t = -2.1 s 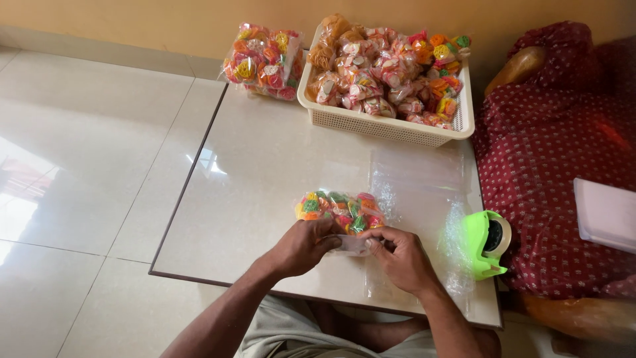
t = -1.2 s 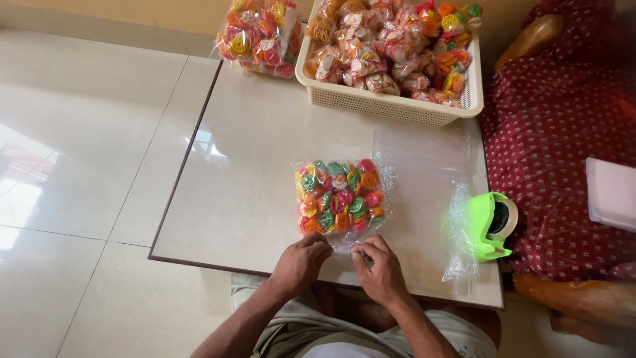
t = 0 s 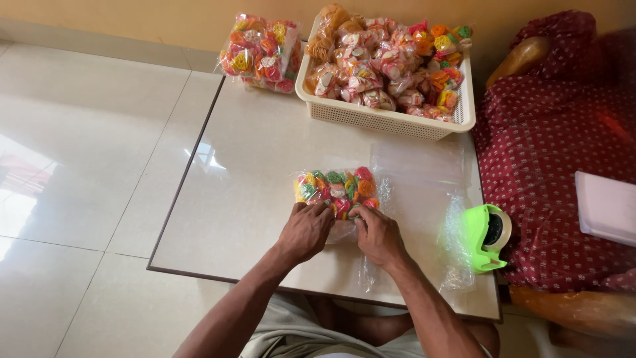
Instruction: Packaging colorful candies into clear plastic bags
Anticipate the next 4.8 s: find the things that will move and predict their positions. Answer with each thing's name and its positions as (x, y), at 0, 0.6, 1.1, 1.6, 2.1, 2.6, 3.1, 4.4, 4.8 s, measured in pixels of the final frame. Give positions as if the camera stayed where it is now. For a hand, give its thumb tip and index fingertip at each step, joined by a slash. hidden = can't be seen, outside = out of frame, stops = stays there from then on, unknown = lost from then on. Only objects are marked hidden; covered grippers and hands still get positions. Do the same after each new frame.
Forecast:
clear plastic bag of colorful candies: (336, 197) (330, 191) (329, 192) (325, 189) (321, 188) (320, 186) (320, 185) (323, 188) (327, 185)
left hand: (332, 223)/(327, 223) (330, 218)/(326, 217) (330, 216)/(325, 216) (328, 215)/(325, 209) (345, 213)/(345, 190) (345, 216)/(349, 187) (345, 217)/(347, 188) (347, 217)/(347, 190) (350, 216)/(350, 190)
right hand: (358, 220)/(350, 215) (350, 210)/(349, 204) (350, 225)/(360, 221) (351, 211)/(353, 213) (352, 210)/(353, 213) (350, 209)/(353, 210) (347, 210)/(351, 212) (395, 204)/(397, 192) (498, 248)/(496, 242)

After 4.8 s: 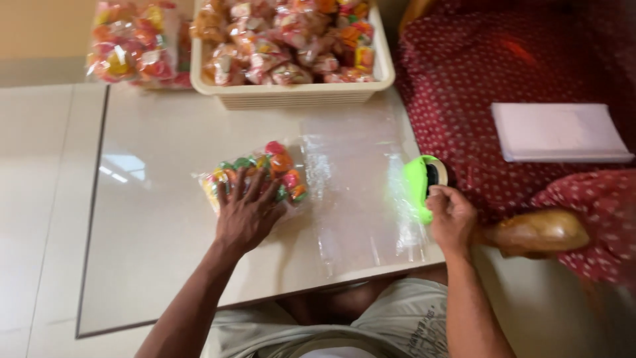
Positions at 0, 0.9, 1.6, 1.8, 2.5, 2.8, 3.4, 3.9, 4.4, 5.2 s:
right hand: (435, 194)/(433, 188) (432, 191)/(431, 198) (436, 194)/(439, 197) (439, 199)/(441, 201) (439, 218)/(439, 217) (438, 221)/(439, 220) (436, 208)/(437, 221) (434, 209)/(436, 226) stops

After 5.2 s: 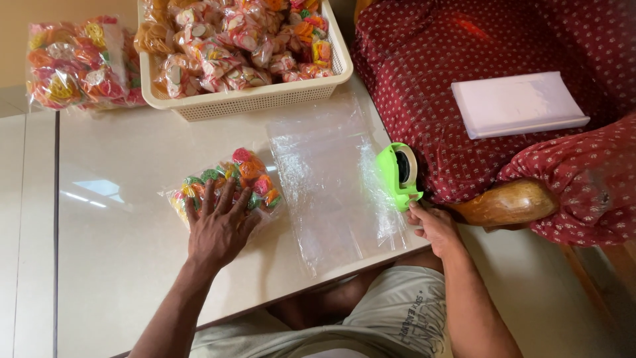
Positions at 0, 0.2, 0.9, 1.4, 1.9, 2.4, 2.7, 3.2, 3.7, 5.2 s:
left hand: (261, 213)/(249, 189) (262, 212)/(249, 190) (260, 211)/(249, 189) (257, 218)/(246, 191) (248, 213)/(239, 185) (244, 215)/(241, 180) (244, 214)/(247, 185) (243, 214)/(248, 187) (244, 215)/(248, 188) (250, 204)/(243, 181)
right hand: (408, 201)/(413, 217) (406, 203)/(413, 217) (416, 210)/(419, 223) (378, 198)/(370, 211) (260, 212)/(257, 212) (263, 209)/(260, 211) (262, 209)/(260, 211) (262, 211)/(268, 218) (262, 215)/(267, 223) (404, 216)/(399, 212)

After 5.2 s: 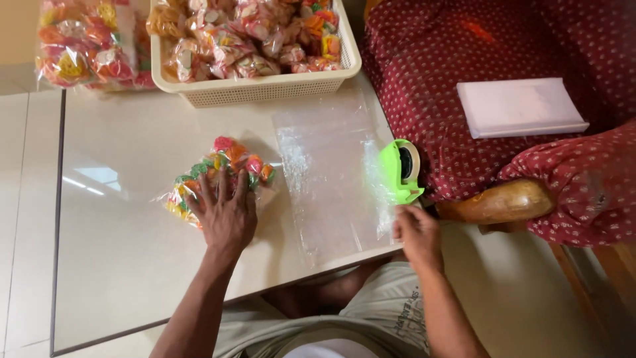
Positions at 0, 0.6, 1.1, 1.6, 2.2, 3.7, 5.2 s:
clear plastic bag of colorful candies: (219, 183) (218, 185) (218, 185) (218, 185) (218, 185) (218, 184) (230, 192)
left hand: (252, 194)/(245, 172) (251, 195)/(243, 175) (251, 195)/(243, 175) (250, 195)/(243, 175) (251, 196)/(242, 175) (251, 196)/(242, 176) (253, 214)/(253, 186)
right hand: (401, 212)/(396, 208) (407, 180)/(409, 183) (411, 179)/(413, 186) (416, 196)/(416, 202) (416, 204)/(415, 210) (410, 195)/(414, 212) (395, 193)/(383, 210)

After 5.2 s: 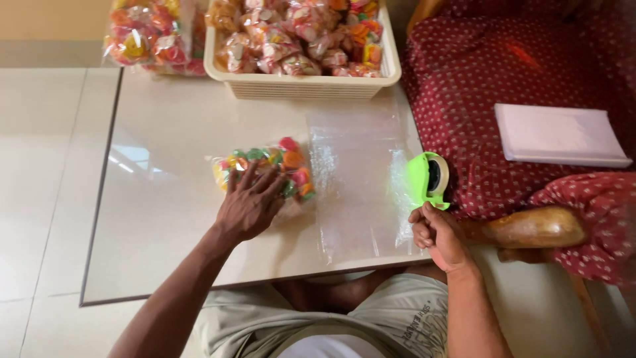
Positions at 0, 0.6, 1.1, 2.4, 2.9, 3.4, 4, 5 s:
clear plastic bag of colorful candies: (264, 176) (249, 192) (250, 189) (250, 189) (256, 187) stops
left hand: (283, 201)/(286, 174) (244, 238)/(214, 208) (234, 223)/(237, 212) (248, 217)/(241, 216) (247, 214)/(243, 219) (247, 214)/(244, 219) (250, 213)/(246, 216) (237, 212)/(210, 203)
right hand: (426, 202)/(410, 218) (286, 222)/(285, 203) (262, 214)/(263, 223) (256, 212)/(256, 208) (259, 206)/(266, 197) (258, 203)/(264, 192) (257, 205)/(254, 187) (275, 175)/(283, 161)

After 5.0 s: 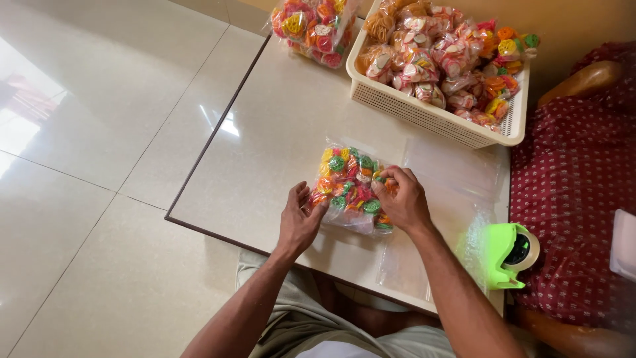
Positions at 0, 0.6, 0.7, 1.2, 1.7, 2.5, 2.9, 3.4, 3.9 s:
clear plastic bag of colorful candies: (355, 189) (355, 186) (355, 187) (360, 188) (362, 187) (359, 201) (357, 196) (359, 184) (351, 189)
left hand: (330, 204)/(305, 184) (339, 202)/(310, 179) (334, 198)/(311, 182) (345, 209)/(313, 183) (352, 200)/(316, 179) (321, 186)/(326, 183) (316, 198)/(321, 190) (338, 211)/(329, 171) (321, 201)/(328, 184)
right hand: (371, 185)/(381, 175) (355, 193)/(380, 169) (366, 187)/(387, 170) (370, 214)/(400, 196) (367, 212)/(398, 189) (401, 194)/(391, 199) (424, 181)/(395, 195) (385, 199)/(381, 178) (367, 206)/(366, 188)

